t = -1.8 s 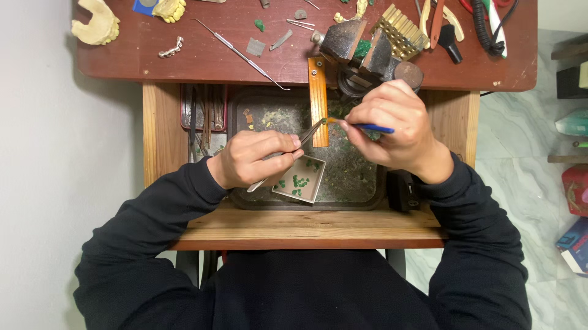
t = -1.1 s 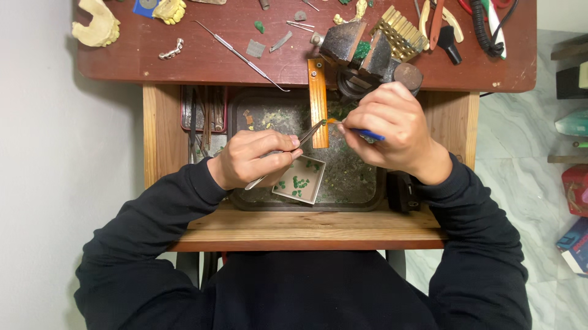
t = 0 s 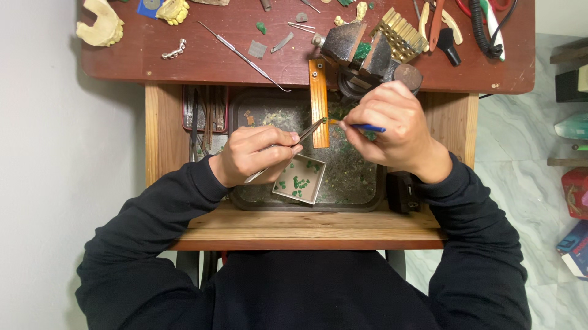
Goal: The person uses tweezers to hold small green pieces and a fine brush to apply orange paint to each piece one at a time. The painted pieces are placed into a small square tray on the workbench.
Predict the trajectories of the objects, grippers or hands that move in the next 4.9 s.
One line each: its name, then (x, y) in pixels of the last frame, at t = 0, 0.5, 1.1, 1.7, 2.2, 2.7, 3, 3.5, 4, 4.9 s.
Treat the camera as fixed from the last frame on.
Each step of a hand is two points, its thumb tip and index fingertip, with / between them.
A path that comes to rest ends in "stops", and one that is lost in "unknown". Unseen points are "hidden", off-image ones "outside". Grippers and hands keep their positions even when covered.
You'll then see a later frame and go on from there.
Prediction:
metal tweezers: (286, 150) (284, 153) (283, 155) (266, 112) (267, 110) (267, 108) (266, 112) (295, 171) (288, 176) (276, 124)
blue-handled brush: (357, 126) (366, 118) (362, 120) (367, 124) (365, 129) (358, 135) (368, 128) (367, 126) (376, 120) (409, 127)
small green piece: (323, 120) (325, 122) (322, 121) (321, 121) (323, 119) (322, 119) (325, 121) (324, 127) (323, 133) hidden
left hand: (295, 149)/(293, 157) (284, 163)/(286, 164) (284, 165)/(285, 165) (272, 108)/(261, 107) (275, 102)/(262, 102) (273, 100)/(263, 100) (281, 109)/(265, 107) (298, 186)/(300, 180) (294, 187)/(293, 184) (291, 133)/(288, 119)
right hand: (345, 121)/(347, 123) (348, 116)/(351, 118) (345, 118)/(347, 121) (346, 121)/(350, 125) (348, 125)/(348, 130) (343, 128)/(347, 134) (350, 126)/(351, 128) (347, 123)/(352, 125) (356, 115)/(358, 119) (390, 120)/(397, 125)

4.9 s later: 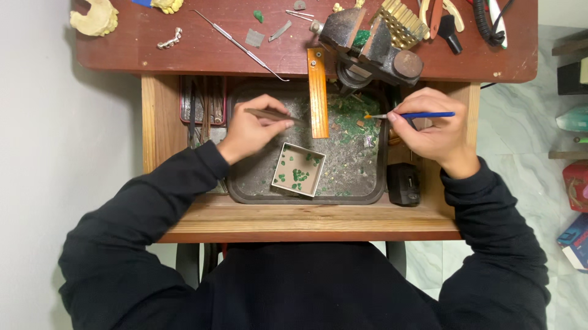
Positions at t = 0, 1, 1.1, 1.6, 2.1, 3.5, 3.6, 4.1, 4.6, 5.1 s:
metal tweezers: (274, 116) (288, 91) (289, 92) (290, 94) (289, 92) (288, 153) (286, 153) (289, 156) stops
blue-handled brush: (409, 116) (407, 110) (407, 110) (405, 110) (404, 111) (402, 117) (400, 117) (390, 122) (364, 108) (359, 110)
left hand: (289, 124)/(286, 110) (305, 96)/(299, 89) (303, 100)/(298, 92) (308, 100)/(302, 92) (304, 97)/(299, 91) (291, 168)/(294, 162) (289, 169)/(293, 162) (290, 176)/(296, 165) stops
right hand: (390, 109)/(396, 114) (388, 108)/(395, 109) (388, 108)/(394, 110) (387, 108)/(393, 110) (386, 108)/(391, 111) (384, 114)/(391, 116) (383, 115)/(389, 117) (366, 118)/(371, 119) (344, 106)/(347, 108) (340, 112)/(340, 113)

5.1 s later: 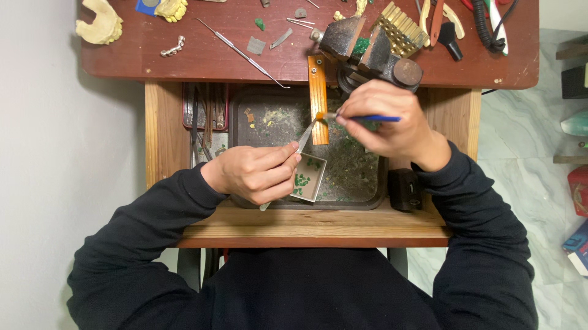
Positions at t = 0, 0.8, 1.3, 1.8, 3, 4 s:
left hand: (292, 182)/(296, 172) (289, 171)/(293, 167) (292, 168)/(290, 163) (291, 169)/(289, 164) (292, 173)/(291, 166) (291, 174)/(291, 169)
right hand: (339, 118)/(339, 120) (341, 113)/(341, 116) (338, 116)/(337, 116) (337, 114)/(338, 115) (336, 104)/(341, 105) (332, 110)/(337, 112)

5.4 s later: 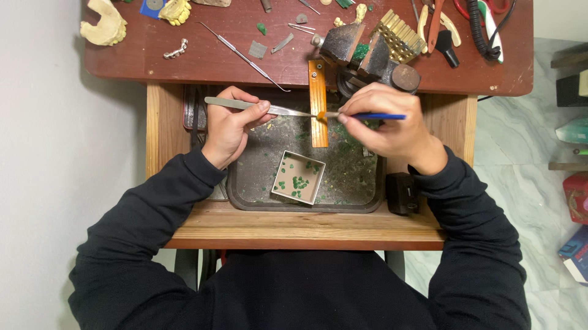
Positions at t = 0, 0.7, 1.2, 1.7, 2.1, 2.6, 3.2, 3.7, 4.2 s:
metal tweezers: (261, 108) (261, 107) (260, 108) (256, 110) (273, 127) (279, 126) (276, 124) (252, 124) (271, 115)
blue-handled brush: (360, 116) (357, 117) (371, 110) (364, 122) (373, 132) (382, 141) (380, 140) (387, 144) (372, 141)
small green piece: (317, 116) (316, 117) hidden hidden hidden hidden hidden (312, 137) (326, 129)
left hand: (266, 103)/(256, 101) (266, 102)/(256, 100) (268, 104)/(257, 100) (268, 108)/(256, 104) (286, 132)/(278, 123) (288, 131)/(282, 123) (289, 127)/(283, 121) (259, 120)/(248, 116) (276, 110)/(267, 108)
right hand: (341, 115)/(343, 118) (339, 119)/(341, 120) (348, 104)/(355, 110) (342, 119)/(347, 124) (348, 128)/(353, 133) (359, 133)/(365, 140) (357, 132)/(364, 139) (364, 137)/(368, 141) (351, 136)/(354, 139)

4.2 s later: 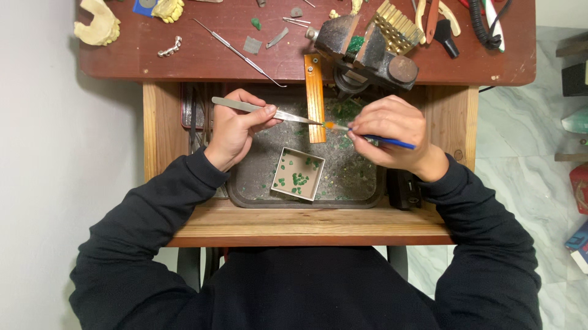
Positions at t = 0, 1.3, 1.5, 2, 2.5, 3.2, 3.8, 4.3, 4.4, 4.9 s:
metal tweezers: (267, 112) (288, 175) (288, 176) (278, 207) (268, 153) (285, 148) (265, 132) (270, 113) (273, 109) (272, 107)
blue-handled brush: (369, 136) (366, 137) (365, 138) (387, 129) (380, 130) (380, 129) (379, 131) (376, 136) (373, 137) (369, 140)
small green piece: (323, 125) (321, 130) (321, 131) (315, 165) hidden hidden hidden hidden hidden hidden
small green piece: hidden hidden hidden hidden hidden (303, 130) (300, 137) (327, 131) stops
left hand: (273, 106)/(263, 105) (288, 193)/(290, 185) (288, 193)/(290, 185) (284, 220)/(286, 215) (281, 153)/(278, 156) (288, 154)/(281, 155) (277, 136)/(275, 130) (284, 110)/(273, 105) (288, 107)/(275, 102) (286, 103)/(273, 99)
right hand: (348, 131)/(351, 134) (344, 134)/(350, 138) (344, 134)/(349, 138) (361, 123)/(367, 127) (355, 125)/(363, 128) (357, 123)/(364, 128) (356, 124)/(362, 129) (353, 129)/(357, 134) (351, 131)/(355, 136) (347, 132)/(352, 139)

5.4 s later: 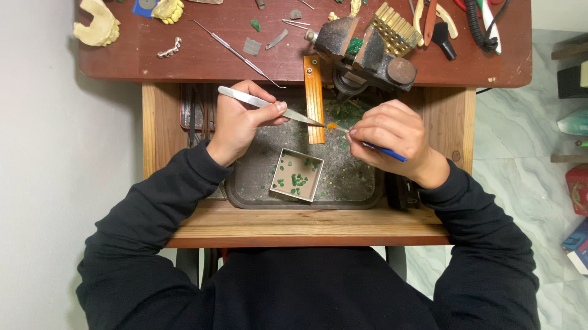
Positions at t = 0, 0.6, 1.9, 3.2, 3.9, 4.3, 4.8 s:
metal tweezers: (272, 108) (272, 109) (273, 109) (289, 169) stops
blue-handled brush: (367, 143) (364, 139) (361, 147) (380, 120) (379, 117) (380, 120) (378, 128)
left hand: (287, 103)/(274, 101) (287, 105)/(274, 101) (288, 104)/(275, 102) (291, 180)/(292, 178) stops
right hand: (346, 134)/(350, 138) (343, 130)/(345, 135) (340, 139)/(344, 141) (356, 115)/(361, 123) (352, 114)/(360, 119) (356, 115)/(364, 124) (352, 124)/(358, 130)

